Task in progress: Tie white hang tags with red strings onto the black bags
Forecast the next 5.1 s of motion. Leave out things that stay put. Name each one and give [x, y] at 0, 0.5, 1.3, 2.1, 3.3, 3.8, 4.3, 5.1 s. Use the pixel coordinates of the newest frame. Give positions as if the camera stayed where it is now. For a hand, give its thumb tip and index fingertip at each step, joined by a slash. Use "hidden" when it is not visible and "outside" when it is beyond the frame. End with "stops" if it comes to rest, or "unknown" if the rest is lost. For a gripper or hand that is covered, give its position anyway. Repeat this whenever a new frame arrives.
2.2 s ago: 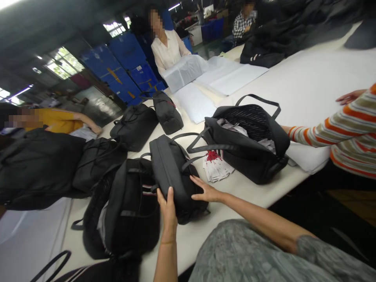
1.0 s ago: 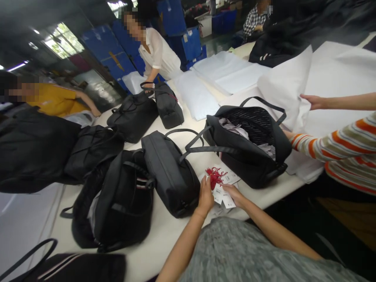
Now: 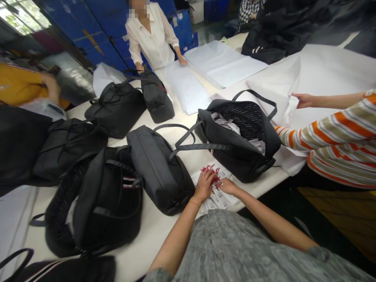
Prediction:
white hang tag with red string: hidden [238, 209] [231, 214] [200, 220] [194, 179] [195, 183] [174, 169] [177, 162]
left hand: [210, 187]/[216, 175] [209, 181]/[215, 173] [205, 184]/[211, 179] [189, 192]/[193, 186] [194, 179]/[195, 180] [196, 185]/[194, 181] [173, 166]/[173, 167] [159, 155]/[161, 157]
right hand: [217, 188]/[216, 189] [223, 198]/[225, 201] [213, 195]/[212, 202] [193, 193]/[193, 198] [194, 178]/[190, 179] [187, 164]/[187, 168] [173, 168]/[175, 172] [164, 155]/[164, 160]

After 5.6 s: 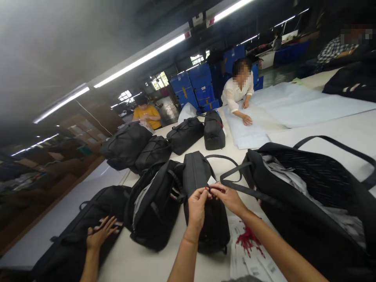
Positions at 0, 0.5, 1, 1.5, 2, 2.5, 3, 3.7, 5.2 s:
white hang tag with red string: [211, 182] [209, 186] [210, 187] [212, 187] [216, 194] [210, 184] [209, 195] [215, 191] [207, 189]
left hand: [208, 190]/[208, 190] [207, 192]/[205, 192] [210, 192]/[210, 194] [212, 193]/[212, 194] [209, 189]/[210, 191] [211, 186]/[211, 181] [207, 198]/[209, 199] [214, 192]/[216, 190] [207, 190]/[207, 189]
right hand: [211, 189]/[207, 187] [206, 190]/[206, 190] [208, 189]/[210, 191] [209, 191]/[209, 192] [213, 189]/[211, 191] [210, 182]/[210, 183] [211, 193]/[209, 196] [215, 191]/[214, 194] [207, 190]/[205, 190]

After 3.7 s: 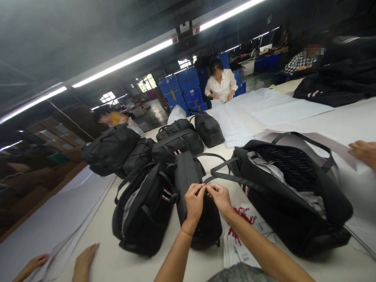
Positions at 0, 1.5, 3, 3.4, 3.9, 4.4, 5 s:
white hang tag with red string: [206, 186] [199, 185] [200, 187] [197, 186] [196, 178] [201, 177] [207, 178]
left hand: [205, 187]/[207, 186] [199, 186]/[199, 186] [200, 189]/[199, 190] [196, 185]/[195, 186] [196, 186]/[195, 187] [196, 188]/[198, 188] [197, 186]/[201, 186]
right hand: [206, 186]/[205, 190] [199, 186]/[197, 187] [200, 189]/[201, 188] [197, 188]/[198, 187] [198, 187]/[196, 189] [219, 195]/[212, 189] [211, 185]/[204, 185]

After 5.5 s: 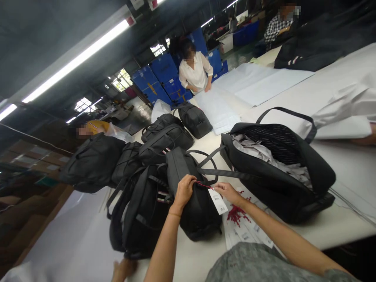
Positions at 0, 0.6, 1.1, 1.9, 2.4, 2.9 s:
closed black handbag: [193, 193] [193, 193] [193, 193] [198, 168] [200, 155] [197, 148]
white hang tag with red string: [218, 201] [215, 199] [213, 194] hidden hidden hidden
left hand: [195, 179]/[198, 181] [197, 175]/[198, 175] [175, 177]/[183, 177] unknown

